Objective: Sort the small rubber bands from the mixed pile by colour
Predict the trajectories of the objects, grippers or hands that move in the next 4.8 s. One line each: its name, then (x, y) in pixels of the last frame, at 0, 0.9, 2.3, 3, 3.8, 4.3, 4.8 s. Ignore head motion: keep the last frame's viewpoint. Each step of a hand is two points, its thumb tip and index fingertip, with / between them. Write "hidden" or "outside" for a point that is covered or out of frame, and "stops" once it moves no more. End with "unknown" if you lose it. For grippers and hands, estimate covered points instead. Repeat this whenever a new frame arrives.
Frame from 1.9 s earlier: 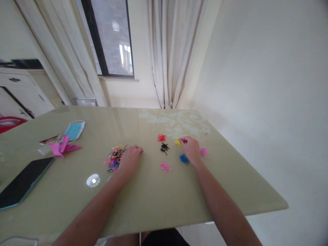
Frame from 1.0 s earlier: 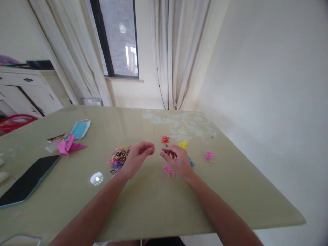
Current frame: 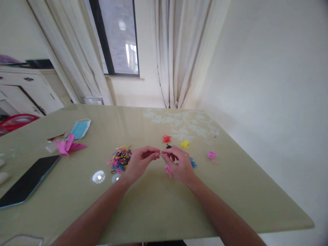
blue rubber band: hidden hidden hidden (161, 154) (160, 153) (187, 160) hidden
left hand: (160, 154)/(160, 153) (152, 150)/(154, 149) (153, 147)/(152, 144) (161, 156)/(159, 154) (159, 153)/(159, 155) (186, 159)/(187, 161) (157, 145)/(159, 145)
right hand: (163, 154)/(162, 154) (167, 151)/(166, 153) (184, 139)/(183, 142) (163, 157)/(162, 156) (170, 148)/(167, 151) (193, 133)/(189, 134) (187, 136)/(183, 138)

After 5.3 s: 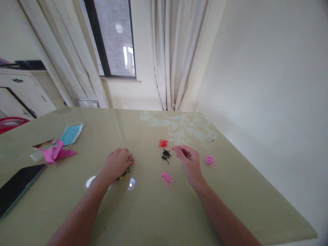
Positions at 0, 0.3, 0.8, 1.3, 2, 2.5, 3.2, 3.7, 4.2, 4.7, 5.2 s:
blue rubber band: hidden hidden (158, 160) (161, 160) (156, 157) (175, 165) hidden hidden hidden hidden hidden
left hand: (132, 160)/(133, 164) (138, 147)/(138, 148) (158, 157)/(158, 158) (159, 159)/(159, 159) (151, 152)/(152, 157) (175, 162)/(174, 164) (153, 153)/(152, 155) (134, 160)/(134, 160) (149, 157)/(151, 159) (158, 164)/(159, 164) (157, 162)/(158, 164)
right hand: (174, 148)/(171, 149) (173, 149)/(170, 152) (159, 164)/(159, 161) (162, 162)/(160, 161) (166, 157)/(163, 158) (187, 139)/(183, 141) (184, 141)/(179, 142) (177, 147)/(174, 149) (167, 155)/(166, 158) (161, 164)/(160, 164) (162, 163)/(162, 166)

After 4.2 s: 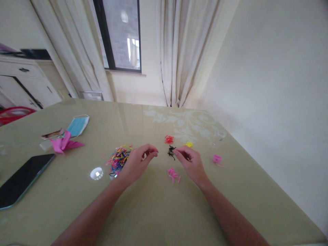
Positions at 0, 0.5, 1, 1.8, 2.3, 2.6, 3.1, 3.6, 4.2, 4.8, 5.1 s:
blue rubber band: hidden hidden (168, 159) (188, 158) hidden hidden hidden hidden hidden hidden hidden
left hand: (157, 152)/(157, 154) (165, 160)/(166, 160) (165, 158)/(165, 160) (139, 152)/(140, 154) (134, 157)/(135, 159) (140, 148)/(140, 151) (140, 145)/(141, 147) (143, 145)/(142, 146) (166, 163)/(167, 160) (165, 158)/(166, 159) (141, 152)/(144, 151)
right hand: (175, 151)/(173, 154) (168, 160)/(167, 160) (170, 159)/(169, 163) (190, 158)/(191, 160) (191, 158)/(196, 160) (184, 152)/(188, 157) (173, 156)/(176, 161) (171, 156)/(174, 161) (170, 160)/(168, 161) (172, 157)/(172, 161) (178, 151)/(177, 154)

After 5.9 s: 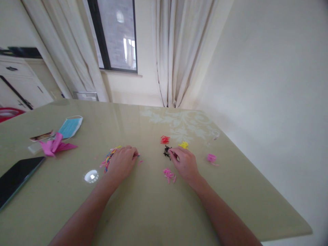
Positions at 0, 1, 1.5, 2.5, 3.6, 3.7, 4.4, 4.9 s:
pink rubber band: hidden (163, 164) (165, 163) (170, 174) hidden hidden hidden hidden
left hand: (135, 155)/(136, 158) (160, 161)/(161, 164) (161, 163)/(164, 164) (170, 176)/(170, 179) (135, 153)/(136, 156) (137, 151)/(138, 153) (162, 159)/(161, 158) (163, 160)/(160, 159)
right hand: (171, 152)/(168, 153) (163, 164)/(162, 167) (167, 162)/(167, 168) (174, 153)/(171, 160) (173, 154)/(170, 161) (172, 154)/(170, 161) (161, 162)/(161, 165) (162, 164)/(160, 167)

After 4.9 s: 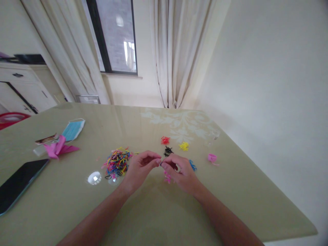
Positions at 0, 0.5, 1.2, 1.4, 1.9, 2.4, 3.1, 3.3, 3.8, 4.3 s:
blue rubber band: (161, 163) (163, 161) (164, 161) (166, 163) (166, 165) (187, 162) hidden hidden hidden hidden
left hand: (162, 161)/(160, 159) (162, 160)/(162, 161) (160, 160)/(160, 163) (161, 164)/(161, 167) (162, 165)/(161, 171) (139, 149)/(141, 150) (138, 154)/(140, 156) (139, 154)/(141, 157) (141, 149)/(142, 151) (146, 147)/(145, 145)
right hand: (162, 164)/(160, 167) (163, 162)/(162, 168) (168, 159)/(165, 168) (170, 159)/(171, 175) (169, 160)/(169, 175) (187, 159)/(191, 169) (192, 162)/(197, 169) (191, 162)/(197, 169) (191, 160)/(198, 167) (186, 157)/(193, 166)

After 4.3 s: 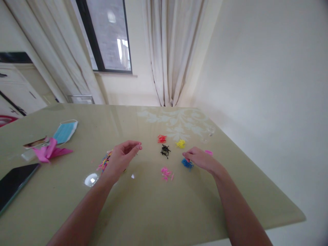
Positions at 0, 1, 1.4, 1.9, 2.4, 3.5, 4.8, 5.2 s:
pink rubber band: (140, 146) (159, 156) (164, 162) (167, 167) (166, 172) hidden hidden hidden
left hand: (143, 146)/(141, 145) (156, 160)/(155, 158) (161, 164)/(161, 166) (164, 166)/(164, 167) (164, 171)/(168, 172) (150, 152)/(151, 154) (156, 160)/(157, 160) (134, 151)/(138, 152)
right hand: (183, 154)/(190, 163) (171, 158)/(176, 168) (170, 156)/(176, 166) (170, 153)/(177, 165) (170, 154)/(177, 165) (166, 158)/(172, 169) (174, 155)/(174, 159) (177, 153)/(175, 161)

